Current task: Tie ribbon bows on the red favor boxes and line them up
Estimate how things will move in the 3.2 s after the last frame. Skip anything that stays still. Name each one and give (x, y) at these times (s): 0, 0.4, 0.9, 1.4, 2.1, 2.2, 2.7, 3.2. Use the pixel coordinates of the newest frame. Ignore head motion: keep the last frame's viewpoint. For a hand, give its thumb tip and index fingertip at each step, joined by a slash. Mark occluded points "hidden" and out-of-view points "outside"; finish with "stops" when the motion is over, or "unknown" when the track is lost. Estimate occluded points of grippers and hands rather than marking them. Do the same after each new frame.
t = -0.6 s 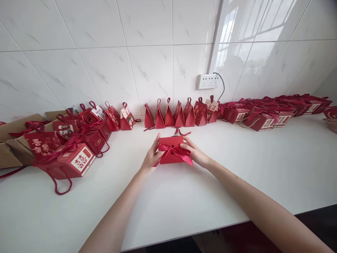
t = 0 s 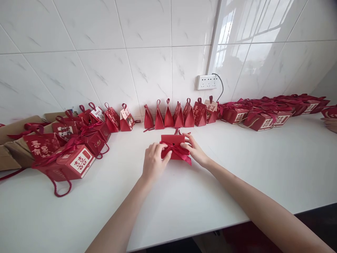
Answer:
left hand: (169, 151)/(168, 148) (170, 148)/(168, 156) (175, 156)/(172, 165) (154, 141)/(154, 147) (174, 158)/(175, 160) (175, 159)/(176, 160) (175, 159)/(176, 160) (157, 145)/(155, 152)
right hand: (180, 143)/(181, 134) (180, 141)/(181, 135) (183, 139)/(182, 134) (183, 140)/(179, 137) (180, 143)/(177, 139) (180, 143)/(177, 139) (180, 143)/(178, 138) (181, 141)/(178, 137)

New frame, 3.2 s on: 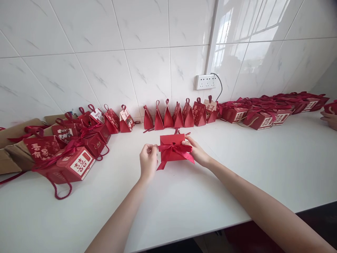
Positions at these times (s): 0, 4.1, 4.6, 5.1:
left hand: (156, 145)/(155, 152) (170, 160)/(170, 160) unknown
right hand: (181, 141)/(178, 137) outside (254, 118)/(260, 119) (250, 119)/(273, 111)

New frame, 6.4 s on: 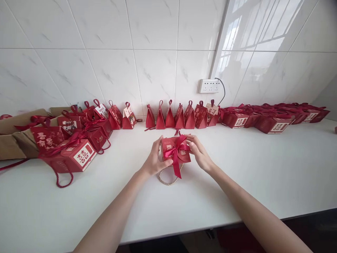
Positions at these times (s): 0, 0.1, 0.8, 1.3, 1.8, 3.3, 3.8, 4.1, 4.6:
left hand: (173, 160)/(164, 136) (175, 161)/(168, 138) (170, 150)/(164, 152) (161, 142)/(157, 148) (160, 139)/(157, 146) (175, 151)/(165, 138) (168, 146)/(163, 146) (166, 144)/(162, 143) (162, 142)/(163, 145)
right hand: (189, 142)/(184, 136) (188, 142)/(186, 137) (187, 143)/(190, 147) (181, 151)/(186, 151) (182, 147)/(183, 144) (183, 147)/(189, 155) (184, 144)/(187, 153) stops

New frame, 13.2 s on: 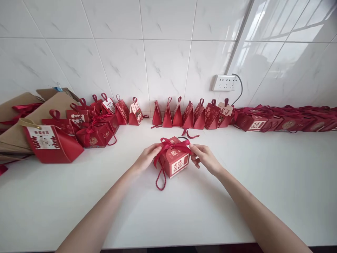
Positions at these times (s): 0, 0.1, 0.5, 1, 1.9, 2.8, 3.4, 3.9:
red favor box with white label and red rope handles: (173, 158) (171, 160) (170, 160) (171, 159) (180, 166) (175, 179) (175, 168) (176, 169)
left hand: (162, 147)/(166, 148) (159, 143)/(161, 151) (162, 160)/(154, 173) (138, 135)/(135, 143) (117, 129)/(117, 136) (154, 88)/(159, 82) (171, 153)/(171, 154) (169, 155)/(170, 158)
right hand: (189, 144)/(192, 157) (189, 144)/(191, 159) (186, 144)/(188, 157) (207, 134)/(211, 144) (246, 124)/(246, 142) (186, 84)/(192, 103) (180, 151)/(175, 153) (177, 155)/(177, 157)

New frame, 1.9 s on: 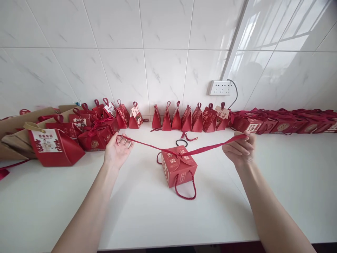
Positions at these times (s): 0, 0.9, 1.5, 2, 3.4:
red favor box with white label and red rope handles: (179, 167) (174, 177) (175, 170) (175, 170) (176, 172)
left hand: (119, 132)/(118, 138) (155, 94)/(159, 88) (170, 155)/(170, 156) (168, 156)/(169, 159) (170, 156)/(172, 159)
right hand: (240, 127)/(240, 143) (183, 91)/(189, 107) (178, 153)/(174, 155) (176, 157)/(176, 159) (178, 157)/(178, 159)

